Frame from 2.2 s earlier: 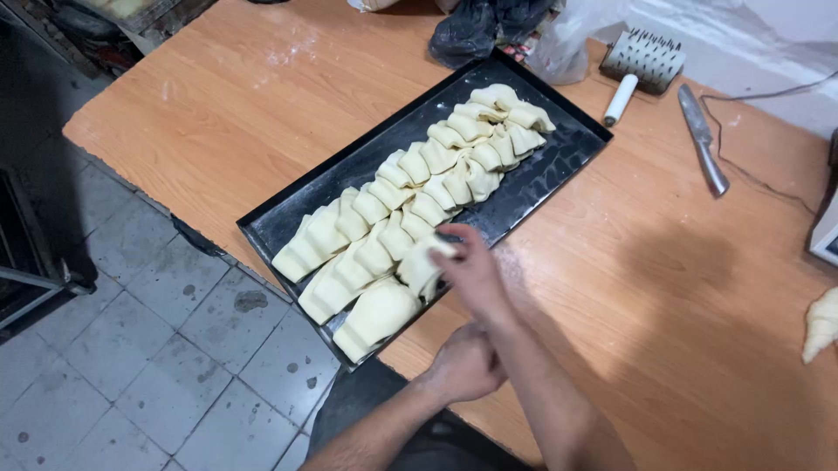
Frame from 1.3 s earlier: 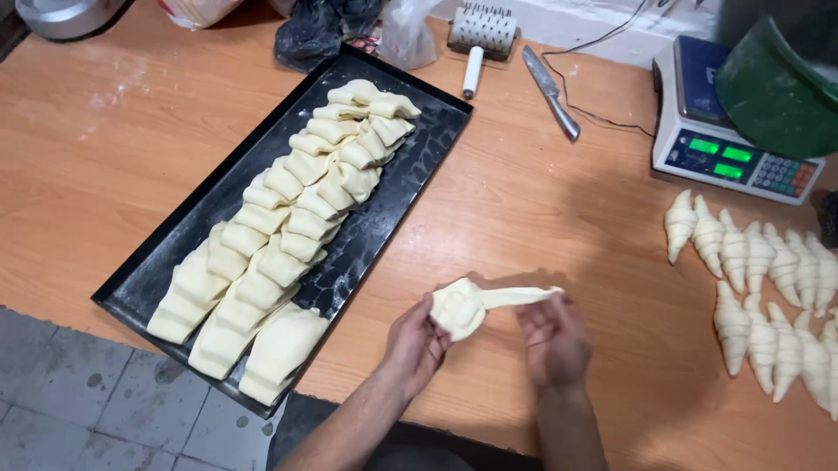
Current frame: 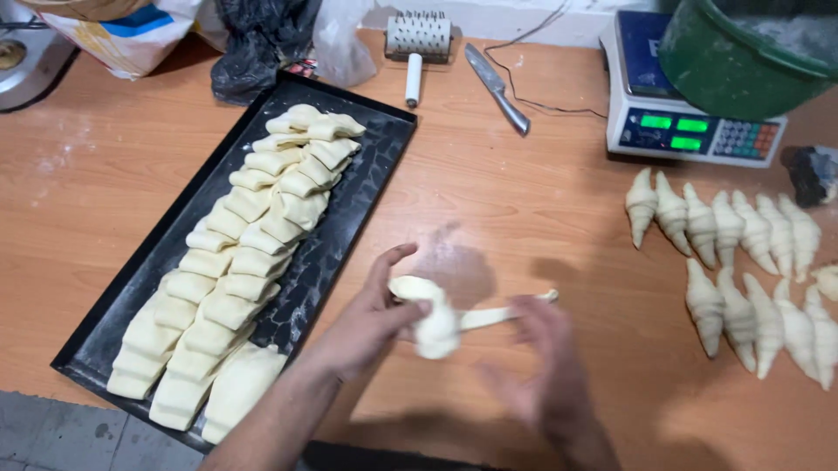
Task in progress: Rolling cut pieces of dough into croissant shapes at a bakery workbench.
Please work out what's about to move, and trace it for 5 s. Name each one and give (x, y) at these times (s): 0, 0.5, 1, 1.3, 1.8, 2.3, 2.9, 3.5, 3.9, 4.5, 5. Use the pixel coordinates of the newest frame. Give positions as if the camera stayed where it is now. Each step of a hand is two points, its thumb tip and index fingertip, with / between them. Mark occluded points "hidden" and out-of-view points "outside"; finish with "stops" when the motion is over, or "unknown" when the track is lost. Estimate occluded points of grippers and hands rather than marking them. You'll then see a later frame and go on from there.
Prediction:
pale dough piece for a croissant: (435, 321) (505, 384) (508, 238) (467, 277) (468, 273) (457, 314) (458, 343) (457, 315) (460, 292) (456, 336) (456, 328)
left hand: (422, 306)/(416, 256) (517, 398)/(505, 335) (472, 243)/(492, 200) (454, 322)/(463, 312) (458, 319)/(464, 266) (438, 393)/(447, 345) (444, 383)/(450, 355) (446, 340)/(445, 307) (462, 363)/(451, 307) (443, 380)/(444, 339) (447, 345)/(448, 311)
right hand: (478, 358)/(507, 305) (595, 369)/(611, 301) (558, 233)/(557, 192) (498, 337)/(490, 317) (456, 307)/(485, 259) (450, 407)/(471, 360) (463, 385)/(466, 354) (464, 346)/(471, 311) (442, 365)/(464, 305) (458, 383)/(468, 345) (458, 352)/(469, 314)

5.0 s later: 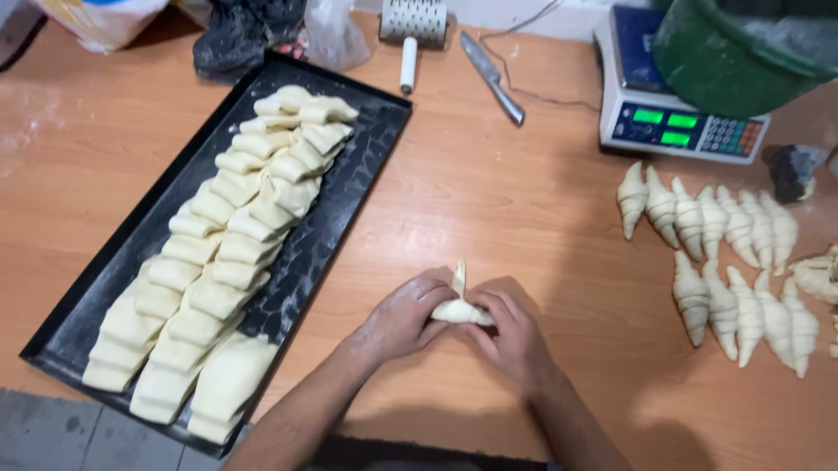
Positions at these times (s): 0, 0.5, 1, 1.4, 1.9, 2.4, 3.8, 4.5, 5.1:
pale dough piece for a croissant: (460, 310) (461, 292) (475, 339) (489, 293) (541, 313) outside hidden hidden (830, 409)
pale dough piece for a croissant: (233, 374) (233, 374) (233, 374) (233, 374) (233, 374) hidden (246, 396) (301, 311) (428, 291)
left hand: (451, 327)/(452, 294) (456, 311)/(455, 253) (451, 367)/(463, 336) (512, 292)/(502, 251) (547, 311)/(526, 268) (431, 309)/(430, 295) (431, 332)/(433, 327) (418, 335)/(421, 317) (404, 300)/(436, 296)
right hand: (461, 334)/(472, 296) (451, 311)/(479, 262) (473, 323)/(487, 304) (525, 297)/(538, 301) (546, 318)/(531, 306) (830, 405)/outside (242, 389)/(237, 365) (316, 307)/(318, 281) (428, 333)/(427, 315)

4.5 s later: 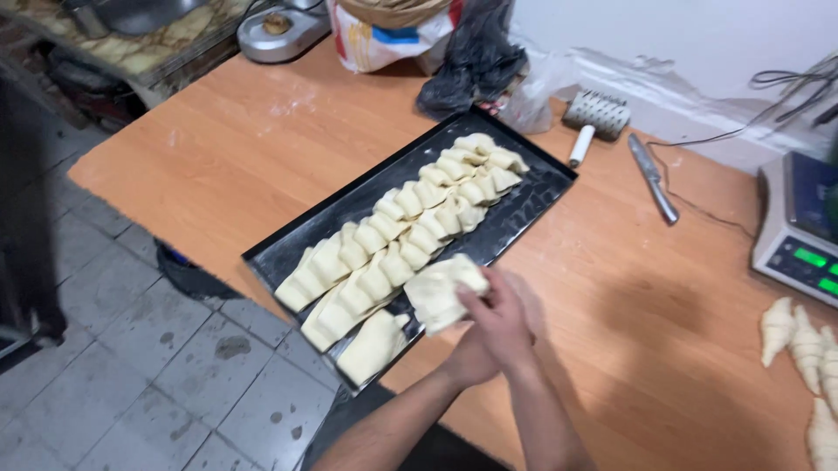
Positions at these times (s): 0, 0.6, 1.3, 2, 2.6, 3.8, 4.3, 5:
pale dough piece for a croissant: (443, 290) (544, 315) (555, 317) (566, 315) (633, 322) (589, 317) (585, 310) (593, 306)
left hand: (528, 348)/(531, 336) (513, 321)/(540, 330) (574, 280)/(565, 285) (577, 245)/(545, 259) (619, 345)/(630, 276) (538, 350)/(559, 341) (561, 344)/(573, 317) (572, 331)/(578, 288)
right hand: (461, 290)/(462, 273) (540, 348)/(543, 332) (580, 375)/(566, 373) (573, 381)/(565, 390) (588, 373)/(636, 340) (586, 374)/(579, 355) (570, 343)/(592, 320) (572, 332)/(611, 300)

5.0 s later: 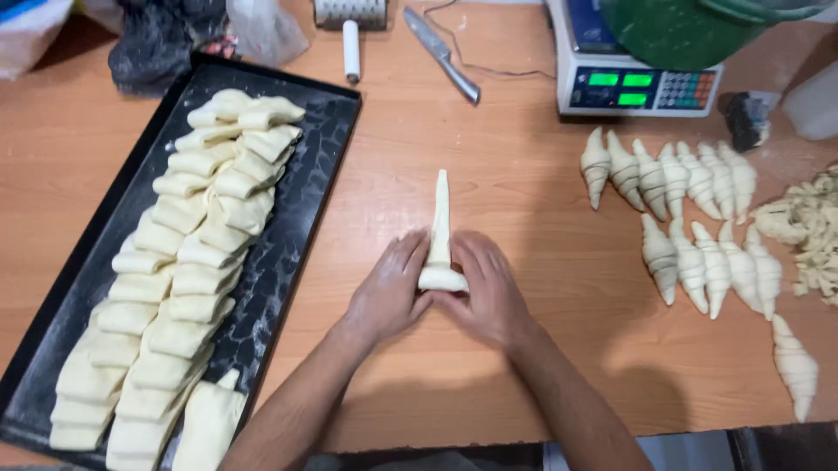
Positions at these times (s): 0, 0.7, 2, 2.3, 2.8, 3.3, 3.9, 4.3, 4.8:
pale dough piece for a croissant: (441, 266) (448, 298) (444, 321) (453, 318) (439, 341) (460, 263) (512, 274) (506, 277) (507, 279)
left hand: (435, 297)/(424, 248) (444, 323)/(432, 265) (455, 356)/(434, 294) (439, 332)/(436, 295) (481, 398)/(475, 348) (452, 285)/(454, 249) (442, 259)/(434, 243) (434, 269)/(429, 266) (437, 274)/(431, 272)
right hand: (435, 298)/(459, 247) (439, 319)/(466, 268) (431, 358)/(452, 295) (453, 342)/(460, 301) (462, 270)/(482, 256) (500, 275)/(503, 267) (508, 277)/(500, 256) (498, 285)/(494, 259) (499, 288)/(496, 260)

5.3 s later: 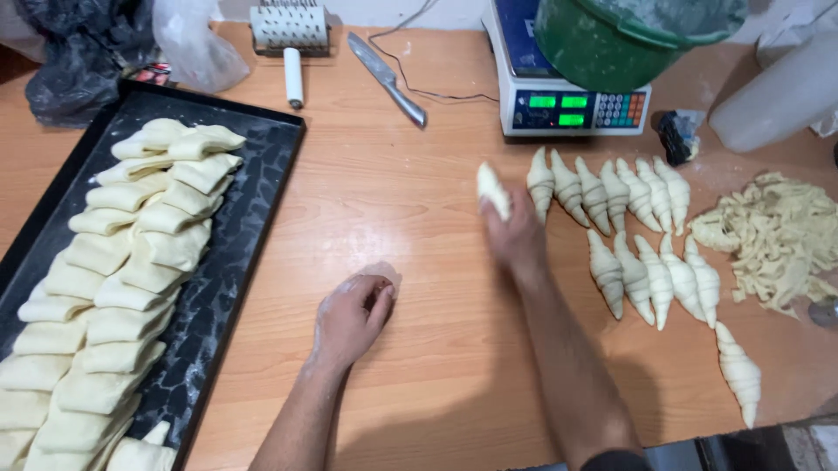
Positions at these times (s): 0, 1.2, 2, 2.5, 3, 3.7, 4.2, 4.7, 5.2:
pale dough piece for a croissant: (492, 191) (521, 184) stops
pale dough piece for a croissant: (141, 454) outside (350, 329) (345, 331) (380, 365) (376, 336) (420, 382) (363, 274) (373, 298)
left hand: (389, 287)/(385, 284) (359, 348)/(356, 342) (309, 324)/(350, 312) (316, 310)/(341, 303) (355, 294)/(341, 308) (354, 351)/(368, 282) (391, 372)/(432, 272) (349, 308)/(364, 289) (378, 391)/(369, 334)
right hand: (486, 200)/(499, 190) outside (369, 327)/(360, 314) (507, 304)/(495, 285) (393, 368)/(388, 370) (378, 414)/(400, 338) (485, 337)/(471, 278) (415, 307)/(405, 296) (366, 405)/(379, 341)

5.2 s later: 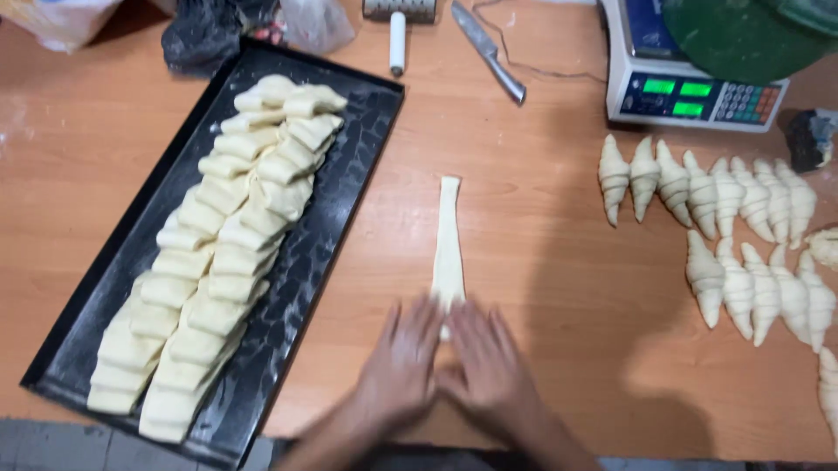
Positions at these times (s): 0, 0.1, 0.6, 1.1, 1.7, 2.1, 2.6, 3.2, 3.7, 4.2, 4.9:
pale dough piece for a croissant: (448, 277) (449, 289) (444, 309) (445, 327) (444, 314) (444, 302) (447, 351) (444, 325) (456, 311) (454, 338) (485, 250)
left hand: (441, 367)/(440, 311) (449, 334)/(433, 272) (430, 399)/(430, 355) (432, 366)/(437, 339) (437, 339)/(433, 295) (451, 395)/(435, 340) (439, 384)/(437, 352) (428, 347)/(432, 310) (450, 337)/(446, 272) (446, 386)/(455, 348) (485, 264)/(474, 234)
right hand: (433, 376)/(453, 319) (440, 331)/(467, 274) (441, 407)/(455, 360) (455, 372)/(455, 343) (444, 346)/(458, 303) (433, 404)/(449, 343) (455, 386)/(454, 353) (447, 350)/(453, 310) (446, 331)/(474, 277) (455, 289)/(482, 278) (546, 266)/(537, 268)

